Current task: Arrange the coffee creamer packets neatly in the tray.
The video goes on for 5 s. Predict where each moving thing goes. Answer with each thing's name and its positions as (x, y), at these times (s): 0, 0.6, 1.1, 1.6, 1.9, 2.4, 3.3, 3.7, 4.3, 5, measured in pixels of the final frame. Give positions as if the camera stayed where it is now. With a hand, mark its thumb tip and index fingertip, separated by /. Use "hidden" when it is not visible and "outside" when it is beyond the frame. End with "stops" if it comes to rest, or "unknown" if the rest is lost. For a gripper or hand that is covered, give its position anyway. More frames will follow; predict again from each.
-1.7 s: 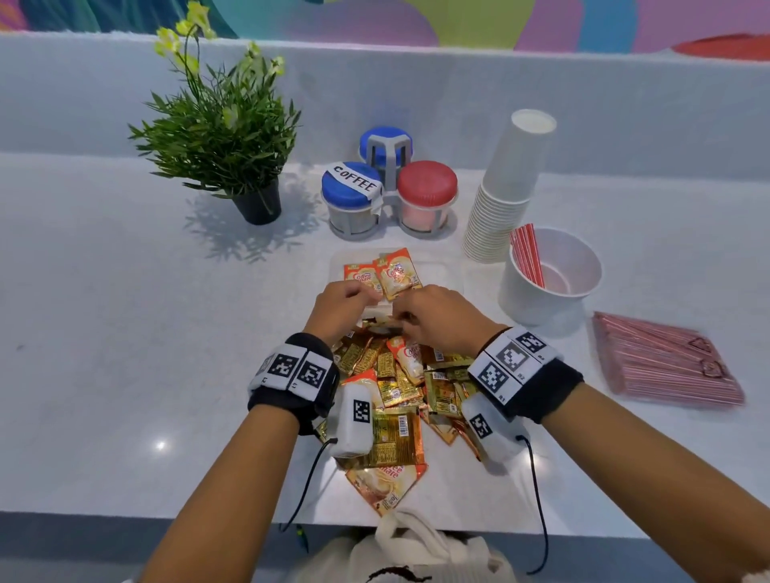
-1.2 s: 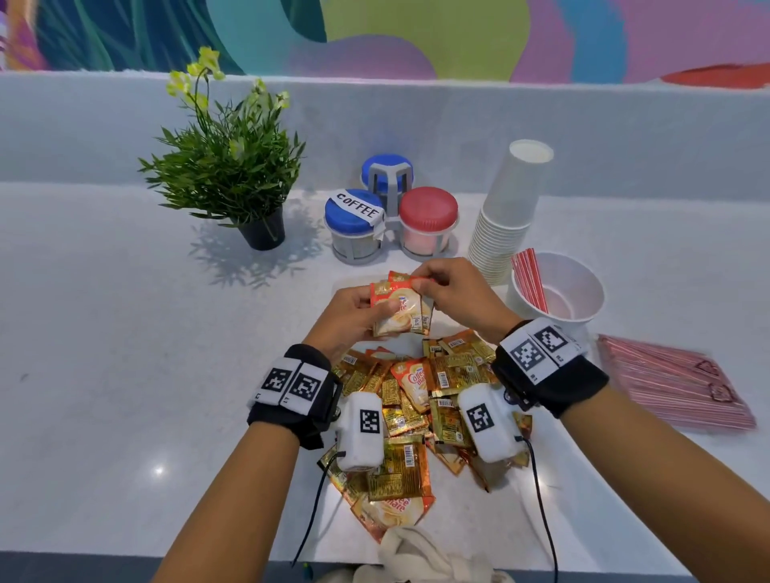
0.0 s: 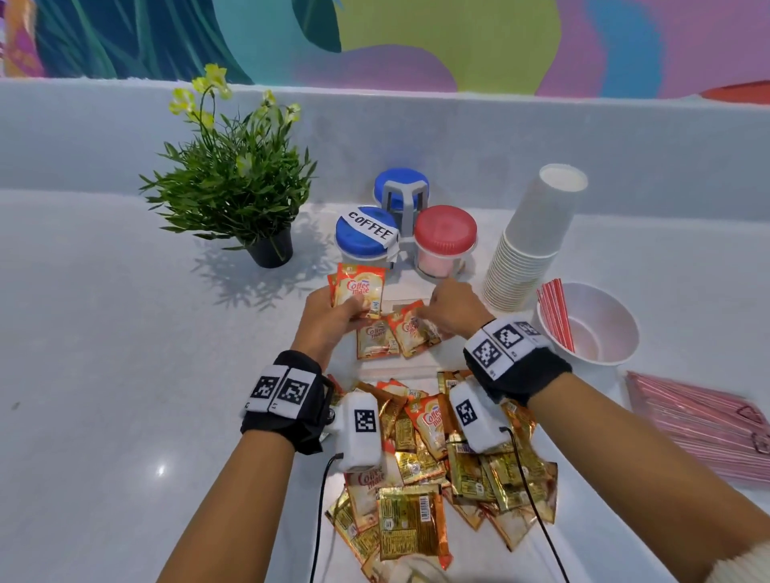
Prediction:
bunch of orange creamer packets: (359, 290) (355, 291) (344, 291) (338, 291) (339, 291) (386, 304) (393, 316) (376, 310) (374, 318) (373, 316)
orange creamer packet: (411, 328) (395, 293) hidden hidden hidden hidden hidden hidden hidden hidden
orange creamer packet: (375, 339) (375, 339) (375, 339) (373, 336) (392, 284) hidden hidden hidden hidden hidden
left hand: (362, 295)/(365, 287) (352, 291)/(365, 282) (343, 290)/(342, 278) (339, 291)/(336, 281) (340, 292)/(339, 279) (385, 298)/(385, 290) (355, 313)/(333, 288) (382, 336)/(359, 303) (378, 337)/(357, 311) (321, 383)/(303, 368)
right hand: (413, 308)/(433, 315) (405, 285)/(414, 294) (393, 305)/(402, 310) (372, 343)/(387, 327) (396, 295)/(398, 293) (395, 309)/(405, 302) (403, 316)/(408, 311) (390, 315)/(393, 312) (402, 315)/(398, 310) (344, 416)/(362, 383)

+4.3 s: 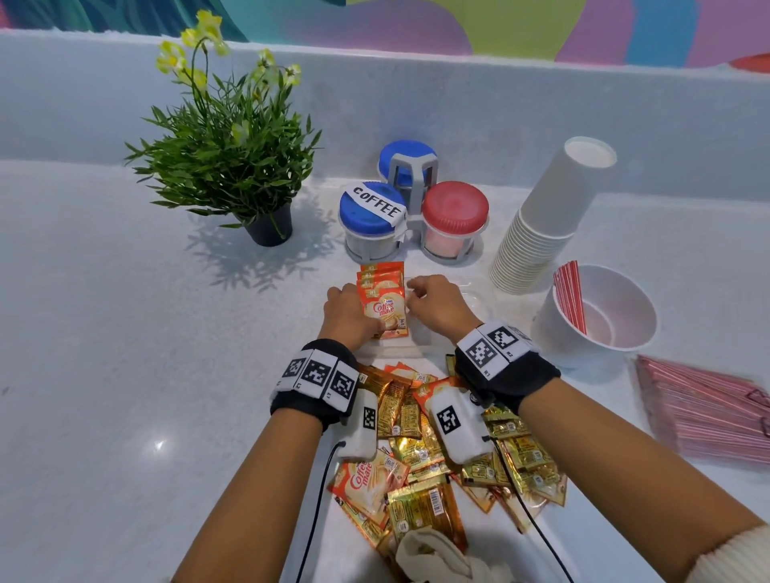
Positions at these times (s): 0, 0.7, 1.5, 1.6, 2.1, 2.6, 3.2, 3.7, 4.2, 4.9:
orange creamer packet: hidden (328, 374) (352, 349) (342, 352) (285, 361) (319, 315) (428, 323) (426, 314) hidden hidden
orange creamer packet: hidden hidden hidden hidden hidden (396, 315) (470, 341) (468, 323) (460, 326) (449, 339)
left hand: (384, 320)/(362, 293) (327, 367)/(307, 352) (336, 337)/(343, 346) (322, 342)/(329, 347) (273, 342)/(280, 342) (293, 292)/(301, 292) (462, 332)/(447, 305) (460, 320)/(460, 314) (440, 306)/(459, 317) (447, 330)/(454, 308)
right hand: (410, 297)/(405, 292) (352, 401)/(370, 367) (378, 352)/(353, 331) (375, 356)/(351, 327) (321, 415)/(316, 389) (393, 325)/(387, 324) (462, 342)/(484, 343) (489, 310)/(491, 310) (479, 320)/(473, 312) (463, 315)/(471, 306)

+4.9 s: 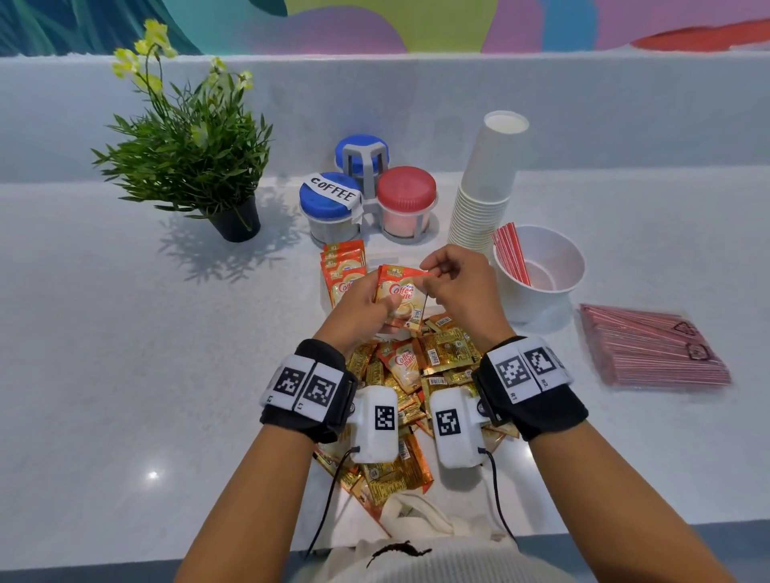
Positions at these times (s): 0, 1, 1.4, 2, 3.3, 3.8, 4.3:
orange creamer packet: (402, 297) (353, 284) (352, 270) (350, 276) (353, 292) stops
left hand: (400, 290)/(406, 272) (333, 279)/(324, 260) (339, 284)/(331, 264) (357, 309)/(337, 275) (339, 342)/(339, 349) (338, 290)/(345, 307) (341, 300)/(344, 295)
right hand: (413, 275)/(419, 266) (366, 301)/(370, 298) (363, 281)/(364, 271) (368, 284)/(363, 277) (352, 371)/(370, 346) (368, 314)/(356, 307) (351, 321)/(349, 285)

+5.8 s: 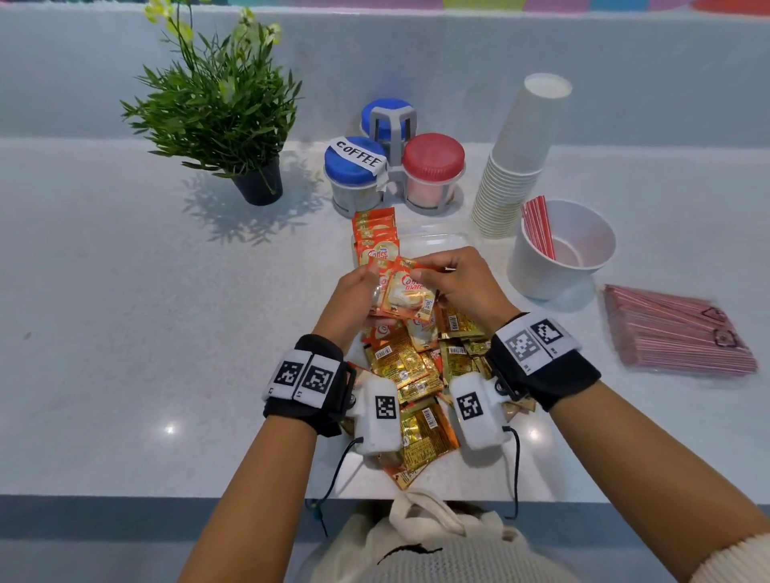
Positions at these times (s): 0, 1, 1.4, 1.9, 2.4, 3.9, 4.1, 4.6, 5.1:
orange creamer packet: (405, 292) (389, 220) (384, 259) (379, 254) (376, 258) (386, 258) stops
orange creamer packet: hidden (423, 329) (423, 329) (423, 329) (423, 329) (423, 329) (423, 329) (423, 329) (409, 302)
left hand: (378, 260)/(395, 265) (371, 232)/(377, 217) (365, 255)/(350, 231) (388, 272)/(360, 237) (389, 280)/(357, 233) (377, 268)/(343, 227) (383, 270)/(370, 257) (415, 309)/(412, 308) (395, 271)/(405, 274)
right hand: (411, 269)/(407, 261) (399, 227)/(404, 222) (398, 268)/(395, 263) (391, 256)/(394, 238) (386, 261)/(372, 228) (410, 248)/(407, 244) (418, 310)/(410, 293) (434, 291)/(428, 299) (443, 341)/(435, 294)

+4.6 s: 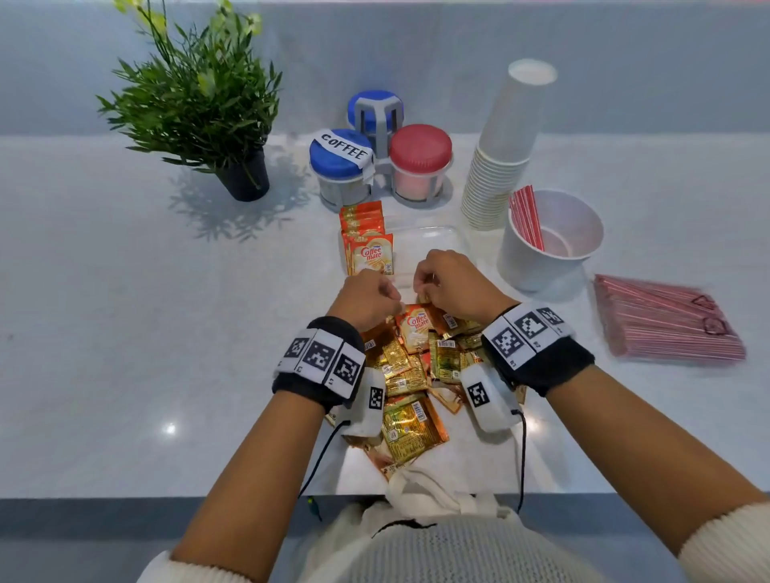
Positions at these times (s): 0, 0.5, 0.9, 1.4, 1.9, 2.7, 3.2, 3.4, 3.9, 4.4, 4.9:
orange creamer packet: (415, 327) (398, 296) (397, 270) (396, 275) (390, 272) hidden hidden hidden hidden hidden hidden
orange creamer packet: hidden hidden hidden (444, 276) (420, 276) (398, 235) (376, 257) (376, 255) (379, 257) (371, 259) (377, 258)
left hand: (404, 303)/(401, 302) (382, 265)/(392, 267) (388, 256)/(391, 247) (401, 250)/(413, 253) (408, 241)/(415, 254) (381, 222)/(388, 212) (354, 254)/(336, 230) (359, 253)/(338, 231) (370, 269)/(344, 237) (371, 267)/(351, 245) (353, 278)/(328, 264)
right hand: (423, 285)/(417, 292) (432, 335)/(425, 287) (453, 278)/(438, 281) (445, 290)/(442, 264) (424, 266)/(417, 256) (403, 242)/(410, 243) (387, 264)/(389, 259) (389, 256)/(392, 250) (384, 249)/(390, 217) (382, 259)/(373, 220) (388, 289)/(384, 275)

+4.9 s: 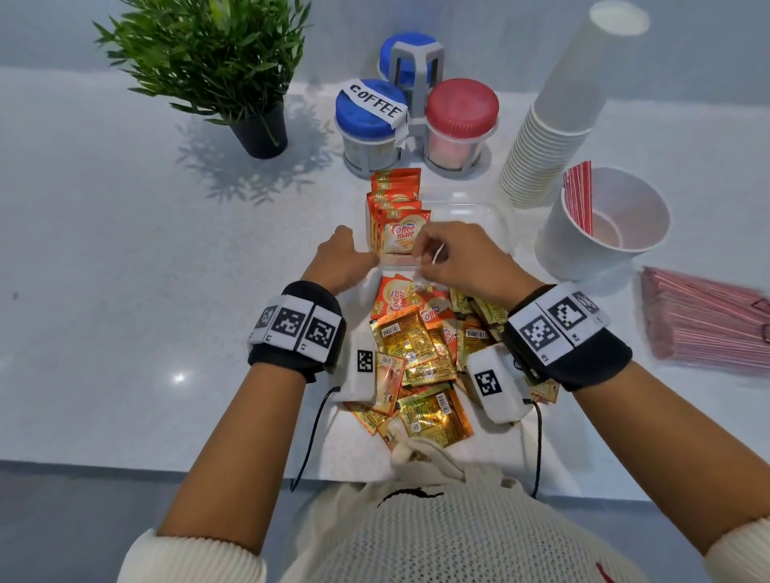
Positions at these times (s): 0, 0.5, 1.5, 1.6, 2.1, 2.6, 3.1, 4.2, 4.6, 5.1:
orange creamer packet: (396, 296) (406, 292) (348, 246) (351, 251) (383, 251) (379, 233) (386, 242) hidden hidden hidden
orange creamer packet: hidden hidden (389, 299) (392, 293) (405, 254) (421, 250) (436, 250) (381, 270) (377, 270) (380, 253)
gold foil sachet: (404, 339) (404, 339) (386, 328) (388, 324) (423, 348) (423, 348) (423, 348) (425, 350) (430, 319) hidden
left hand: (377, 255)/(350, 236) (399, 294)/(391, 276) (356, 249)/(361, 244) (355, 247)/(361, 247) (387, 240)/(408, 240) (397, 236)/(406, 222) (405, 242)/(417, 245) (387, 275)/(388, 254) (380, 269)/(387, 253) (388, 241)/(404, 238)
right hand: (417, 270)/(413, 254) (429, 314)/(442, 300) (383, 339)/(411, 314) (388, 337)/(415, 317) (416, 274)/(416, 267) (429, 257)/(438, 239) (445, 227)/(442, 223) (410, 330)/(417, 299) (420, 320)/(426, 298) (455, 282)/(416, 250)

